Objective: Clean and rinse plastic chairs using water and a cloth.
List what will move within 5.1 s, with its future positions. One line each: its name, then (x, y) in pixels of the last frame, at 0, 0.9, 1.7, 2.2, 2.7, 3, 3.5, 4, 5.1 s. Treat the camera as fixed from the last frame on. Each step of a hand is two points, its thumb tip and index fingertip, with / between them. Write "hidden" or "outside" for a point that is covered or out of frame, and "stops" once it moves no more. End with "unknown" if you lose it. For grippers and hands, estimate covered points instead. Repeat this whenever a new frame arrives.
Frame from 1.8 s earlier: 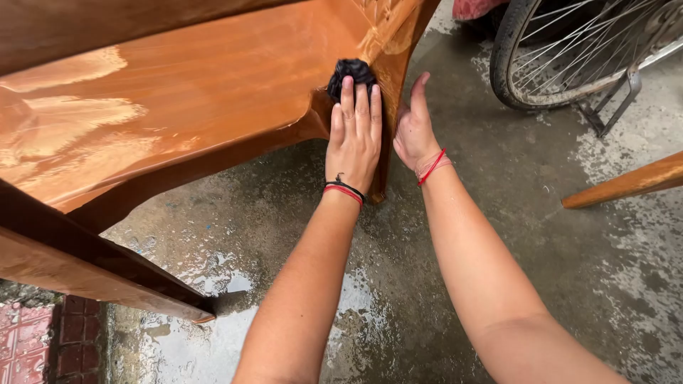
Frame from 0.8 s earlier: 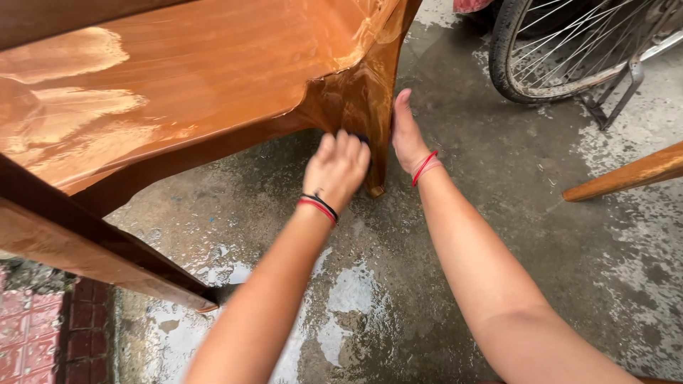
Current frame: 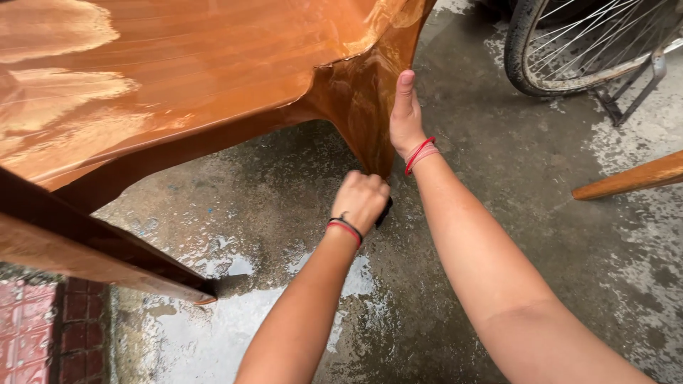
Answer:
brown plastic armchair: (245, 59) (205, 67) (39, 211) stops
black cloth: (382, 209) (126, 140) (288, 213) (249, 182) (303, 104) (279, 208) (296, 201) (314, 241) (299, 271)
left hand: (378, 199)/(378, 196) (123, 134)/(92, 139) (281, 262)/(219, 166) (199, 193)/(228, 172) (255, 203)/(247, 203) (207, 210)/(254, 194) (233, 237)/(264, 216) (268, 276)/(269, 255) (310, 289)/(301, 271)
right hand: (411, 76)/(395, 66) (318, 148)/(316, 143) (307, 176)/(299, 162) (232, 198)/(252, 163) (306, 87)/(311, 71) (254, 222)/(278, 190) (281, 166)/(262, 184) (289, 227)/(288, 232) (321, 251)/(299, 234)

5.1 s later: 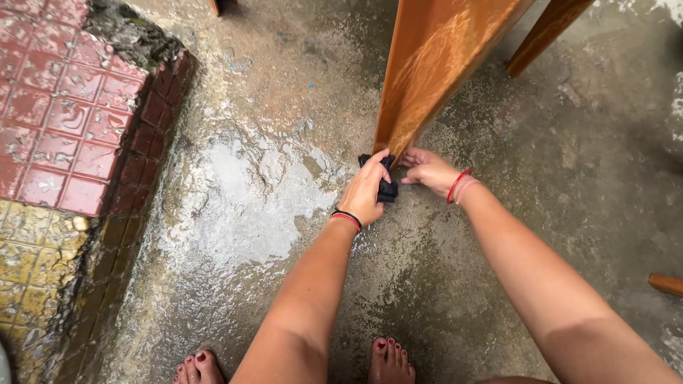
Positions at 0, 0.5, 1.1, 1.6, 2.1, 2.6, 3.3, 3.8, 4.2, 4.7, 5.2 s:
black cloth: (381, 179) (376, 176) (126, 208) hidden outside outside outside outside outside stops
left hand: (378, 202)/(385, 180) (374, 191)/(373, 174) (113, 186)/(72, 168) unknown
right hand: (405, 176)/(391, 148) (411, 169)/(398, 151) (149, 225)/(118, 197) unknown

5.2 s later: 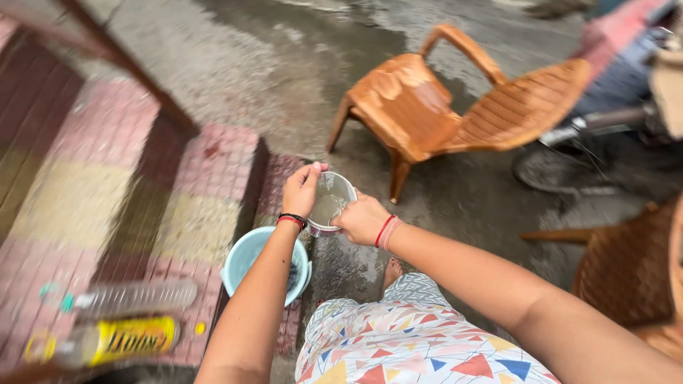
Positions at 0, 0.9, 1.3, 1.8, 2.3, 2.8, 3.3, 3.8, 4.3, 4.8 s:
white plastic tub with pink and purple label: (329, 203) (545, 120) (527, 123) (486, 44) (440, 112) (423, 104) (441, 97) (453, 87) (425, 73) (341, 191)
left hand: (317, 165)/(324, 167) (519, 107)/(523, 112) (507, 115)/(511, 119) (462, 49)/(471, 42) (419, 123)/(420, 129) (390, 125)/(393, 121) (411, 112)/(417, 116) (410, 115)/(409, 114) (378, 123)/(379, 120) (313, 240)/(310, 230)
right hand: (346, 231)/(339, 230) (554, 129)/(544, 122) (537, 109)/(534, 111) (490, 56)/(487, 55) (432, 103)/(435, 103) (432, 114)/(436, 113) (423, 75)/(436, 84) (448, 80)/(454, 81) (425, 85)/(427, 84) (349, 200)/(342, 195)

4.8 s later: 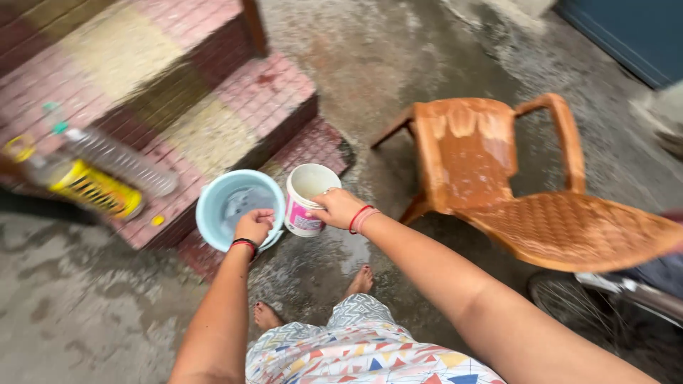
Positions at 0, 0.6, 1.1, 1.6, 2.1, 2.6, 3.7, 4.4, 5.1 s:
brown plastic armchair: (491, 192) (491, 192) (491, 192) (491, 192) (491, 192) (489, 174) (485, 92) (473, 93) (474, 88)
white plastic tub with pink and purple label: (309, 199) (228, 230) (243, 231) (245, 225) (444, 247) (564, 298) (597, 112) (575, 75) (553, 94)
left hand: (268, 225)/(273, 213) (216, 259)/(210, 243) (235, 247)/(234, 237) (217, 239)/(224, 226) (389, 229)/(405, 221) (504, 240)/(529, 227) (523, 7)/outside (510, 2)/outside outside
right hand: (309, 214)/(310, 203) (229, 227)/(235, 225) (241, 229)/(251, 222) (260, 245)/(253, 243) (437, 279)/(436, 271) (555, 322)/(554, 309) (610, 125)/(600, 108) (587, 96)/(578, 87) (554, 96)/(545, 92)

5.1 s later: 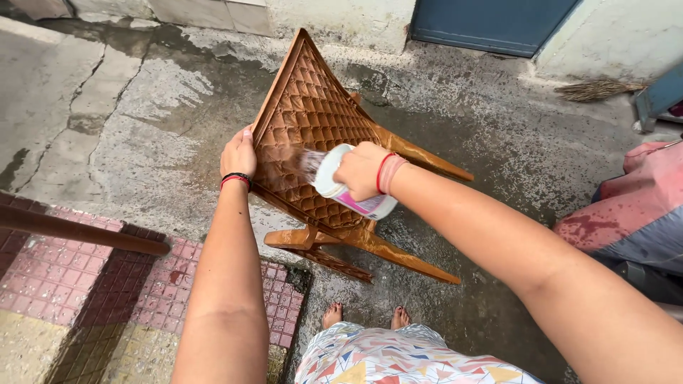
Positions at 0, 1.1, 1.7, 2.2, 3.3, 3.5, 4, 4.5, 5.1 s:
brown plastic armchair: (320, 181) (326, 183) (324, 178) (321, 176) (376, 186) (380, 194) (414, 166) (457, 177) (487, 205)
white plastic tub with pink and purple label: (354, 183) (393, 136) (425, 205) (411, 197) (533, 214) (549, 230) (585, 234) (624, 261) (642, 296)
left hand: (244, 130)/(250, 126) (247, 136)/(246, 124) (242, 136)/(241, 124) (241, 137)/(241, 125) (355, 141)/(353, 122) (389, 154)/(382, 120) (460, 169)/(468, 119) (571, 220)/(600, 190) (508, 226)/(510, 216)
right hand: (354, 188)/(348, 184) (385, 129)/(384, 125) (405, 189)/(414, 181) (388, 189)/(403, 170) (513, 207)/(516, 204) (529, 220)/(531, 218) (561, 222)/(569, 220) (590, 241)/(602, 245) (585, 249)/(593, 251)

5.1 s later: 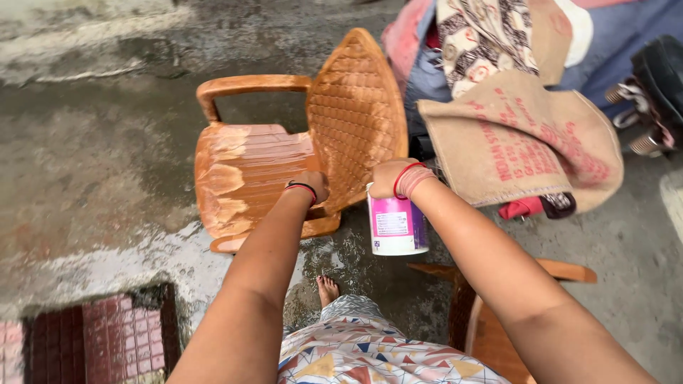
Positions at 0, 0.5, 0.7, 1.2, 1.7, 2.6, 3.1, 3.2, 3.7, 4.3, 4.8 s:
brown plastic armchair: (304, 160) (304, 160) (304, 160) (304, 160) (304, 160) (304, 160) (294, 131) (295, 125) (310, 105) (323, 98) (293, 76)
white plastic tub with pink and purple label: (397, 221) (218, 320) outside outside outside hidden hidden hidden hidden hidden hidden
left hand: (325, 190)/(326, 180) (211, 301)/(216, 291) outside outside outside/(183, 378) (231, 177)/(240, 170) (193, 122)/(201, 121) (197, 105)/(205, 101) (212, 45)/(224, 46) (245, 25)/(255, 10) (218, 3)/(214, 4)
right hand: (377, 188)/(387, 185) (253, 287)/(238, 285) (219, 380)/outside outside outside (288, 164)/(305, 145) (271, 145)/(293, 142) (277, 139)/(298, 140) (305, 124)/(326, 133) (309, 137)/(318, 158) (290, 115)/(301, 132)

